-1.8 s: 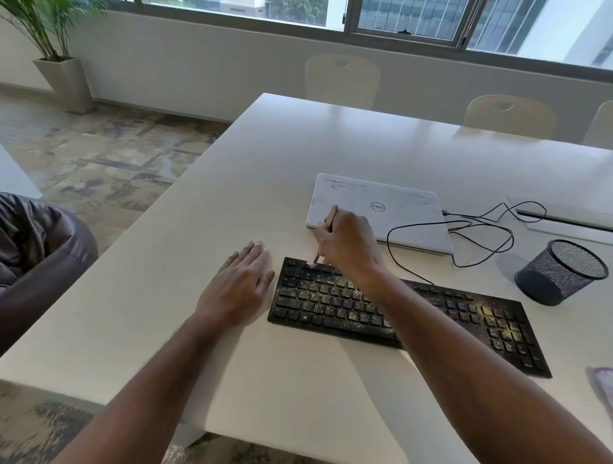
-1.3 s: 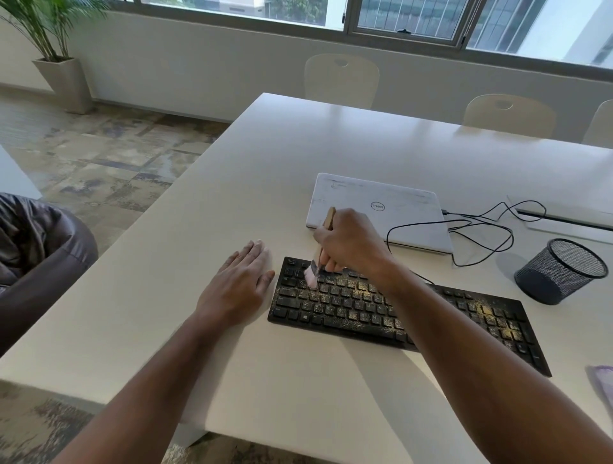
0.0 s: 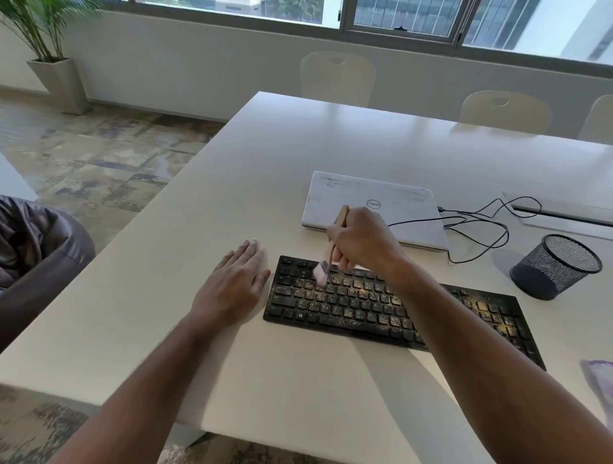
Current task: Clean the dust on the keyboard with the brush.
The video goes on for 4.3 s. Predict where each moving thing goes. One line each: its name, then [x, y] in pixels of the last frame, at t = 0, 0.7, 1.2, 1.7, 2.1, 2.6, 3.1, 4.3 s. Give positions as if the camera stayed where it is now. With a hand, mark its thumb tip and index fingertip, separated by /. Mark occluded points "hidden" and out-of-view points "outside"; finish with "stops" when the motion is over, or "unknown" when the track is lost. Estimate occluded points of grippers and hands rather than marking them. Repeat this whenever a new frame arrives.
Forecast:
small wooden brush with pink bristles: [331, 248] [343, 239] [313, 251] [323, 254] [353, 238] [357, 245] [355, 248] [311, 240]
right hand: [335, 229]/[334, 246] [345, 224]/[346, 241] [311, 246]/[318, 256] [322, 248]/[332, 259] [350, 227]/[356, 238] [354, 231]/[359, 245] [353, 232]/[359, 245] [309, 232]/[319, 240]

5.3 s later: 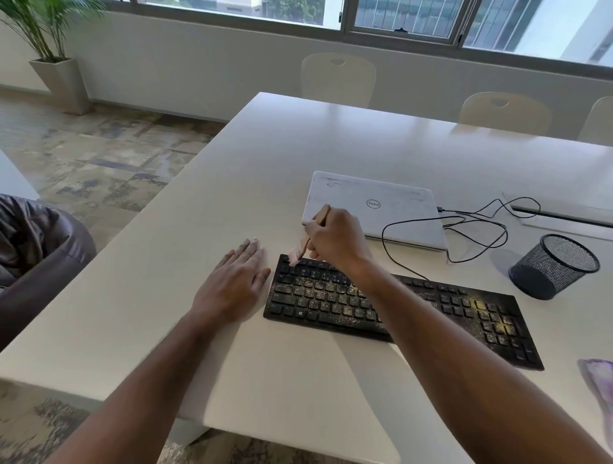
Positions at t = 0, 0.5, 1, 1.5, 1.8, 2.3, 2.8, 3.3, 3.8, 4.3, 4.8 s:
small wooden brush with pink bristles: [307, 238] [317, 232] [326, 241] [339, 247] [345, 251] [322, 241] [335, 256] [359, 259] [289, 238] [288, 255] [309, 257]
right hand: [312, 228]/[312, 237] [322, 221]/[322, 232] [330, 225]/[329, 239] [342, 230]/[342, 243] [350, 233]/[352, 244] [327, 229]/[325, 236] [333, 248]/[335, 258] [356, 244]/[362, 256] [281, 228]/[289, 239] [278, 237]/[289, 253] [295, 242]/[308, 251]

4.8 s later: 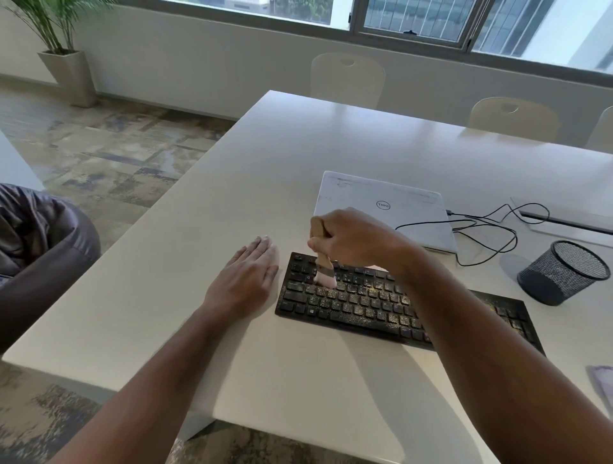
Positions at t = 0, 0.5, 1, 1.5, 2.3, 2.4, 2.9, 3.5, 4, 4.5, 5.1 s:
small wooden brush with pink bristles: [323, 255] [322, 254] [319, 234] [318, 239] [321, 254] [323, 247] [338, 245] [339, 241] [345, 258] [352, 245] [360, 252]
right hand: [309, 240]/[321, 250] [313, 240]/[325, 250] [320, 219]/[322, 235] [308, 229]/[316, 238] [311, 239]/[321, 252] [314, 232]/[321, 242] [327, 237]/[335, 244] [330, 234]/[335, 238] [336, 245]/[344, 254] [343, 235]/[348, 241] [352, 236]/[358, 247]

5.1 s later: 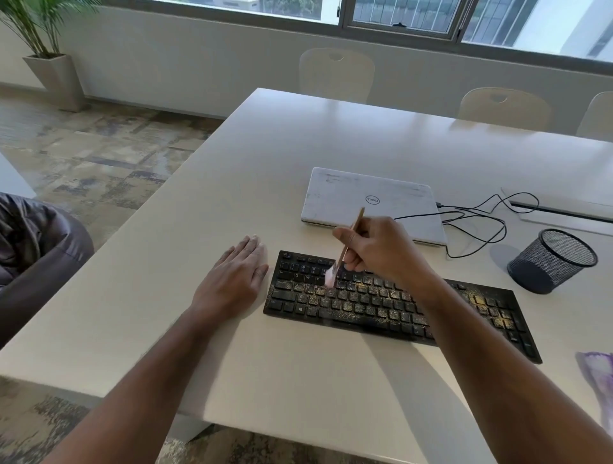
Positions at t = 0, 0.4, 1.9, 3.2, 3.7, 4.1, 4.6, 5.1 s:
small wooden brush with pink bristles: [346, 248] [346, 245] [365, 260] [355, 261] [349, 259] [320, 236] [327, 246] [312, 231]
right hand: [338, 232]/[344, 243] [338, 232]/[345, 241] [355, 241]/[365, 255] [341, 247]/[356, 259] [344, 253]/[351, 264] [323, 233]/[322, 237] [322, 239]/[326, 249] [312, 225]/[314, 233]

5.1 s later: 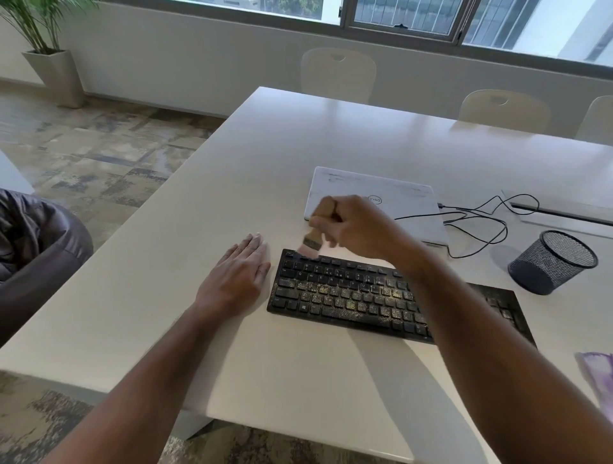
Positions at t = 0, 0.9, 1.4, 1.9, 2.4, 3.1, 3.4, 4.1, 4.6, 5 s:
small wooden brush with pink bristles: [317, 230] [291, 224] [289, 219] [293, 238] [298, 242] [304, 242] [295, 250] [358, 234] [303, 241] [301, 243]
right hand: [317, 224]/[319, 232] [282, 215]/[290, 221] [277, 209]/[286, 220] [280, 224]/[290, 234] [295, 234]/[303, 243] [304, 238]/[304, 246] [291, 243]/[300, 254] [354, 222]/[356, 230] [291, 230]/[302, 237] [295, 236]/[302, 239]

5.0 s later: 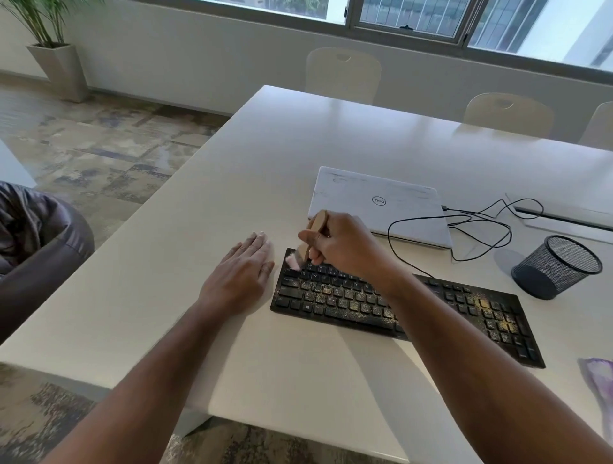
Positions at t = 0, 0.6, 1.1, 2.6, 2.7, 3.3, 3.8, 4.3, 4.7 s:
small wooden brush with pink bristles: [306, 243] [325, 235] [340, 239] [370, 246] [369, 253] [381, 247] [387, 256] [389, 262] [398, 261]
right hand: [301, 235]/[307, 239] [319, 224]/[324, 229] [332, 226]/[339, 231] [363, 233]/[370, 239] [361, 242]/[369, 251] [375, 234]/[380, 242] [381, 243]/[387, 253] [384, 242]/[390, 254] [396, 238]/[400, 253]

